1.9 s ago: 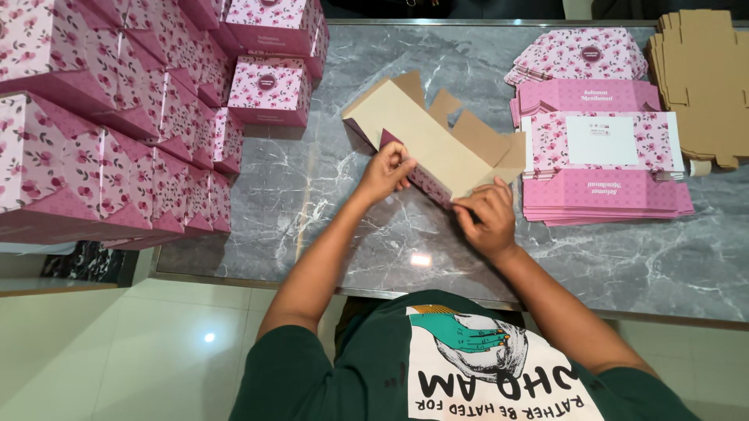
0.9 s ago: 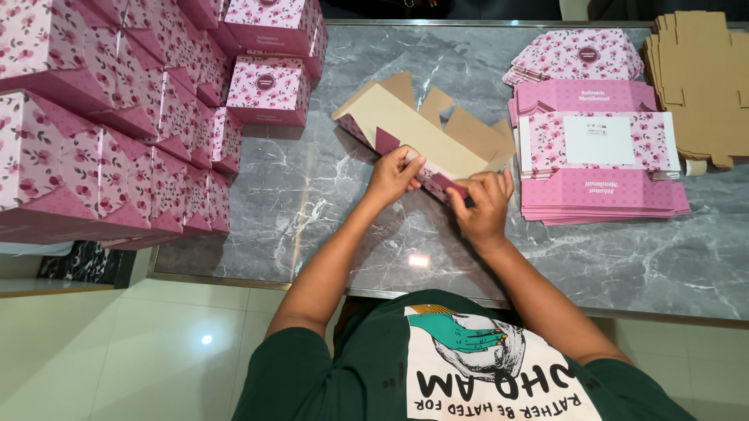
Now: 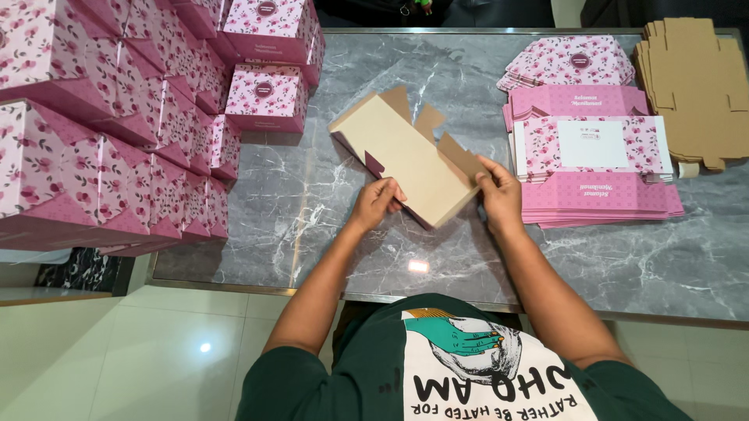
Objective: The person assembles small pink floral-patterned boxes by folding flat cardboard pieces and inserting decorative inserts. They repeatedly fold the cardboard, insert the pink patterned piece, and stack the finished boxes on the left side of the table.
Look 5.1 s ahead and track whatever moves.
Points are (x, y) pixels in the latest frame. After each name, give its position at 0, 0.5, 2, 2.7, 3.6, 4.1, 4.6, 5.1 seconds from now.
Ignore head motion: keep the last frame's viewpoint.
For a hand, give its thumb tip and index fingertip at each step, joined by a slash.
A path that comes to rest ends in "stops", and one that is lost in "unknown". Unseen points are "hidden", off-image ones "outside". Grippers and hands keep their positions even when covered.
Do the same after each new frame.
pink floral cardboard box: (406, 157) (392, 175) (448, 155) (445, 153) (435, 152) (438, 129) (435, 159) (433, 169)
left hand: (396, 182)/(400, 195) (411, 168)/(422, 173) (429, 193)/(438, 179) (438, 186)/(432, 155) (428, 189)/(434, 181) (423, 175)/(421, 157) (391, 155)/(414, 143) (420, 181)/(438, 177)
right hand: (478, 173)/(479, 156) (474, 188)/(466, 180) (484, 167)/(498, 140) (447, 175)/(458, 170) (439, 193)/(441, 183) (442, 192)/(439, 176) (445, 201)/(460, 177) (465, 178)/(453, 165)

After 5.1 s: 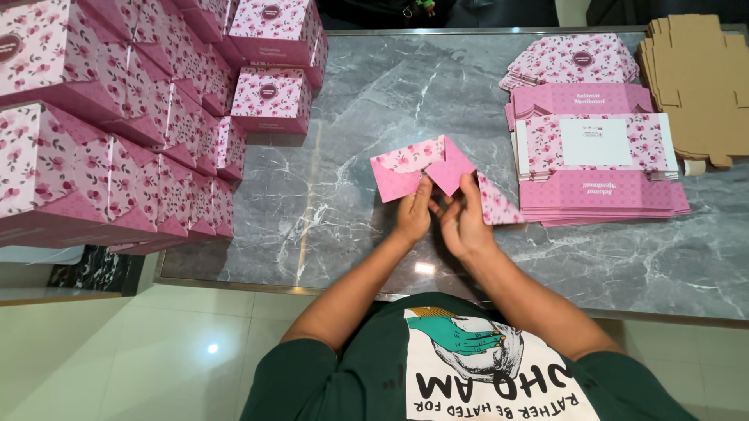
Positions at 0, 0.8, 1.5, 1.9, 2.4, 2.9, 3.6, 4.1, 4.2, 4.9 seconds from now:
pink floral cardboard box: (435, 170) (436, 170) (439, 157) (477, 134) (415, 191) (419, 184) (418, 183) (417, 182) (413, 183) (410, 176)
left hand: (423, 181)/(441, 177) (403, 179)/(421, 164) (418, 182)/(436, 164) (433, 230)/(440, 227) (387, 214)/(370, 159) (388, 184)/(366, 160) (380, 183)/(384, 179) (394, 208)/(376, 164) (392, 214)/(371, 160) (386, 203)/(368, 153)
right hand: (467, 178)/(455, 165) (453, 178)/(457, 166) (459, 174)/(465, 169) (446, 176)/(449, 166) (456, 214)/(451, 204) (455, 196)/(464, 164) (446, 196)/(462, 161) (447, 210)/(460, 181) (450, 214)/(457, 192) (447, 201)/(454, 176)

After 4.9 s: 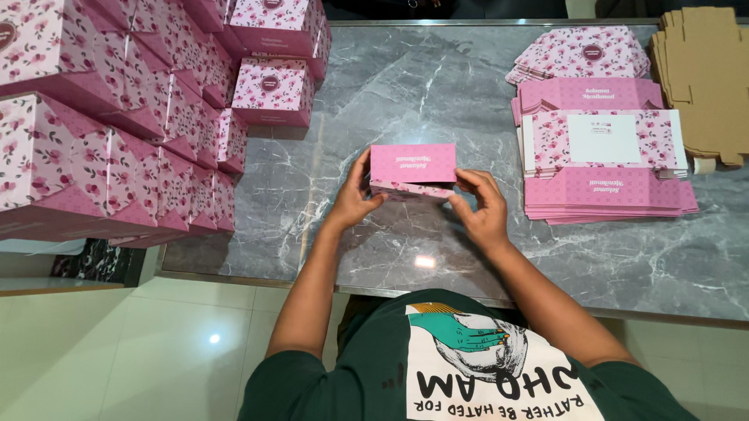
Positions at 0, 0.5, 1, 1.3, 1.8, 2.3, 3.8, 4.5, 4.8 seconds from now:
pink floral cardboard box: (413, 171) (420, 171) (418, 172) (423, 173) (391, 177) (311, 63) outside stops
pink floral flat box blank: (602, 129) (602, 129) (602, 129) (602, 129) (602, 129) (602, 129) (602, 129) (602, 129) (613, 115)
left hand: (388, 197)/(371, 146) (386, 182)/(380, 145) (388, 184)/(380, 146) (394, 185)/(384, 150) (354, 149)/(363, 153) (302, 108)/(270, 82) (447, 129)/(439, 99) (496, 184)/(504, 160) (487, 180)/(495, 161)
right hand: (450, 196)/(459, 171) (456, 190)/(459, 170) (457, 187)/(457, 172) (459, 181)/(464, 161) (432, 202)/(444, 153) (369, 81)/(376, 70) (466, 124)/(470, 99) (540, 204)/(540, 166) (549, 202)/(546, 176)

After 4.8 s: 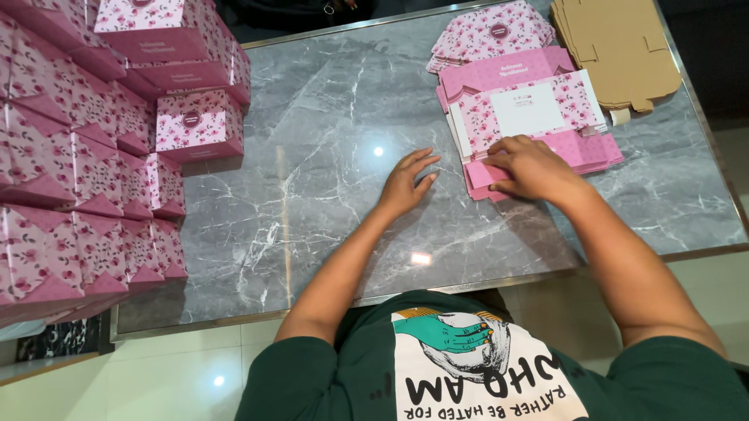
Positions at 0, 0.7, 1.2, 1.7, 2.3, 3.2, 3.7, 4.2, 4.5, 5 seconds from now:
pink floral flat box blank: (523, 101) (522, 102) (541, 50) (381, 148) (358, 155) (340, 151) (353, 155) (358, 148) (359, 149) (362, 170)
left hand: (435, 178)/(438, 158) (426, 171)/(430, 155) (391, 179)/(381, 152) (377, 247)/(375, 210) (357, 204)/(355, 209) (354, 226)/(348, 218) (351, 211)/(347, 186) (376, 192)/(370, 164) (367, 210)/(351, 174) (356, 240)/(358, 224)
right hand: (495, 189)/(487, 164) (511, 141)/(521, 139) (630, 66)/(621, 56) (463, 189)/(459, 182) (407, 236)/(404, 199) (406, 179)/(406, 122) (408, 189)/(417, 175) (388, 223)/(376, 193) (413, 219)/(419, 178) (435, 214)/(433, 192)

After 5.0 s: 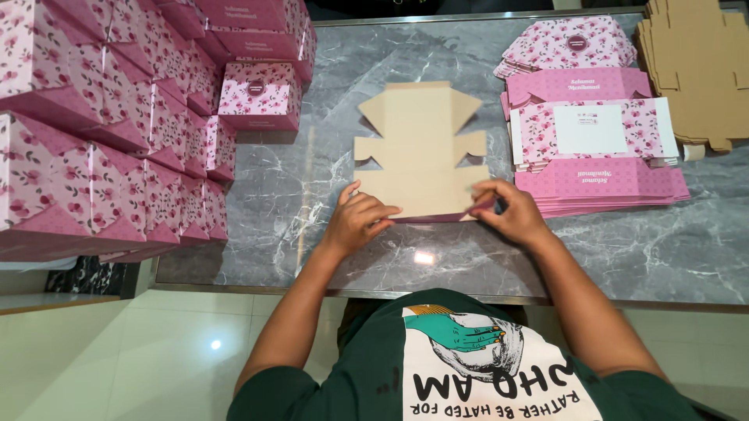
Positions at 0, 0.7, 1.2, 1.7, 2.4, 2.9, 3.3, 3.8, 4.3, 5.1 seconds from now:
pink floral flat box blank: (419, 154) (415, 204) (399, 186) (405, 190) (439, 175) (444, 175) (444, 185) (435, 195) (421, 165) (401, 148)
left hand: (390, 226)/(396, 210) (323, 160)/(363, 160) (426, 205)/(419, 161) (434, 206)/(420, 161) (361, 219)/(377, 210) (413, 203)/(412, 162) (414, 200)/(400, 148) (376, 171)/(363, 141) (369, 174)/(360, 141) (409, 221)/(398, 182)
right hand: (474, 214)/(475, 192) (464, 156)/(467, 153) (445, 146)/(451, 146) (453, 152)/(456, 147) (469, 124)/(458, 116) (454, 117)/(455, 78) (456, 110)/(453, 104) (435, 196)/(423, 177) (484, 106)/(470, 76) (451, 181)/(459, 143)

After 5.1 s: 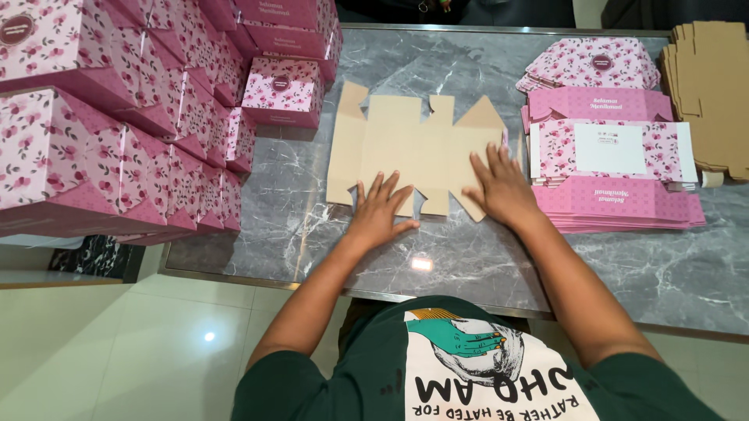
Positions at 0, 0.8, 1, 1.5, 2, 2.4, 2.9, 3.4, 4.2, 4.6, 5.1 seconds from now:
pink floral flat box blank: (415, 152) (428, 159) (422, 156) (436, 153) (455, 138) (451, 139) (445, 159) (451, 165) (452, 174) (445, 189) (445, 190)
left hand: (418, 226)/(410, 186) (358, 146)/(370, 134) (347, 180)/(344, 162) (398, 160)/(389, 127) (457, 164)/(429, 121) (478, 181)/(470, 137) (407, 173)/(374, 143) (407, 145)/(396, 116) (462, 196)/(436, 155) (449, 206)/(430, 170) (444, 211)/(431, 171)
right hand: (463, 189)/(473, 152) (513, 188)/(524, 160) (479, 210)/(469, 188) (484, 193)/(478, 170) (510, 149)/(536, 137) (505, 150)/(516, 132) (498, 147)/(512, 125) (500, 128)/(513, 109) (504, 140)/(524, 106) (487, 145)/(494, 117) (482, 148)/(487, 130)

